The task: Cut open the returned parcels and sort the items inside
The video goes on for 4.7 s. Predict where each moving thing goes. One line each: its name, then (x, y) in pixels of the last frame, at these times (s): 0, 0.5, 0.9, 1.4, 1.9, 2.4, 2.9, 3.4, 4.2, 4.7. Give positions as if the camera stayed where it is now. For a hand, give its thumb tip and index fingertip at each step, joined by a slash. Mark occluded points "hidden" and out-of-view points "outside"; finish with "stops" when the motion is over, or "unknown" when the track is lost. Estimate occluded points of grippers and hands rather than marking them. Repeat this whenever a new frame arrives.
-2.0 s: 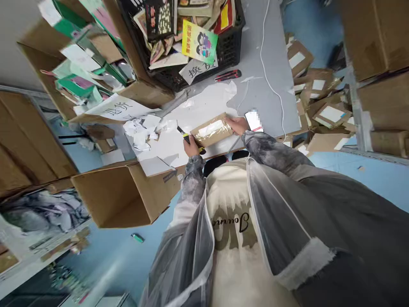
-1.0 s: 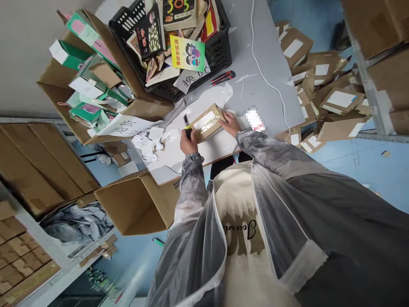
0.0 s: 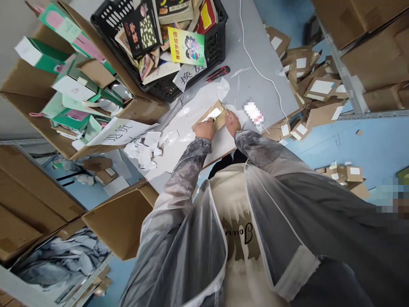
small brown cardboard parcel: (212, 117) (213, 121) (211, 126) (212, 124) (212, 124) (211, 121) (213, 119) (216, 120) stops
yellow and black utility knife: (212, 120) (202, 135) (205, 136) (208, 136) (203, 144) (200, 133) (200, 133) (198, 134) (190, 124) hidden
left hand: (211, 125)/(211, 124) (200, 144)/(200, 139) (205, 143)/(205, 139) (208, 140)/(207, 140) (208, 139)/(207, 144) (211, 127)/(202, 133) (212, 128)/(203, 132) (210, 128)/(203, 135) (204, 120)/(194, 125) unknown
right hand: (225, 112)/(224, 109) (225, 111)/(226, 110) (210, 125)/(207, 114) (209, 119)/(209, 108) (210, 117)/(213, 108) (201, 106)/(212, 104) (199, 102)/(209, 97) (218, 132)/(218, 117) (218, 133)/(221, 134) (221, 137)/(224, 141)

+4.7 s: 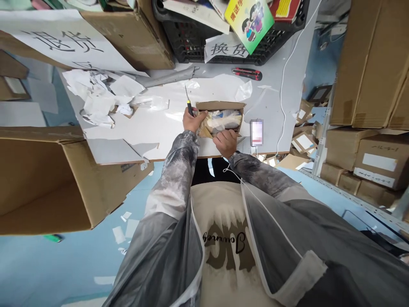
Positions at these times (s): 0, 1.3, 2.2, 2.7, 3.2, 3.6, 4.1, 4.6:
small brown cardboard parcel: (220, 119) (228, 123) (217, 128) (216, 127) (213, 129) (211, 135) stops
white foam wrapping sheet: (224, 119) (224, 119) (213, 125) (216, 124) (215, 126) (221, 122) (262, 93) (261, 74)
right hand: (214, 139)/(214, 144) (204, 153)/(205, 154) (216, 137)/(223, 129) (223, 125)/(223, 131) (224, 130)/(220, 131) (236, 117)/(234, 115) (325, 80)/(309, 84) (266, 90)/(281, 79)

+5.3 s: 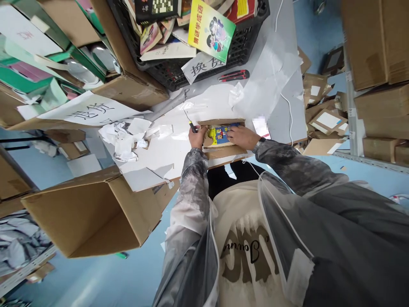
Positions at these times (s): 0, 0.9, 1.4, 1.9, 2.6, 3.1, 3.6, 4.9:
small brown cardboard parcel: (222, 139) (226, 142) (221, 137) (205, 133) stops
yellow and black utility knife: (192, 127) (192, 131) (190, 129) (185, 138) hidden hidden hidden hidden
yellow and purple comic book: (222, 135) (220, 134) (228, 103) (247, 111) (213, 140) (178, 178) (193, 206) (191, 205)
left hand: (206, 126)/(199, 128) (206, 127)/(199, 131) (204, 129)/(197, 130) (196, 131)/(195, 139) (180, 155)/(189, 146) (118, 225)/(157, 186) (162, 221)/(163, 181) (146, 212)/(176, 187)
right hand: (232, 141)/(228, 141) (226, 130)/(224, 127) (252, 110)/(244, 104) (275, 112)/(257, 113) (229, 154)/(224, 143) (189, 206)/(187, 169) (164, 267)/(166, 203) (167, 237)/(193, 197)

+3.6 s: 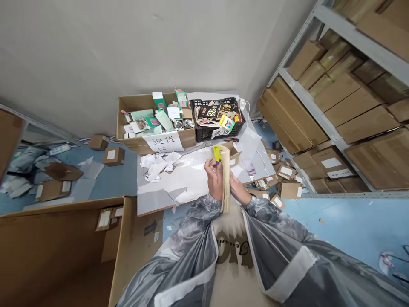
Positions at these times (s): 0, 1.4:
yellow and purple comic book: (224, 177) (219, 185)
left hand: (219, 165)/(215, 157) (204, 171)/(213, 170)
right hand: (226, 171)/(214, 168) (221, 171)/(225, 170)

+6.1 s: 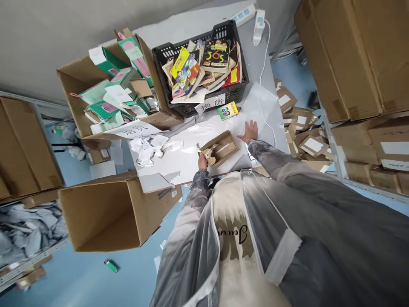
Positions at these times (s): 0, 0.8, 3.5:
white foam wrapping sheet: (259, 109) (228, 146) (224, 162)
right hand: (235, 135)/(244, 126) (231, 145)/(230, 143) (224, 119)/(224, 111)

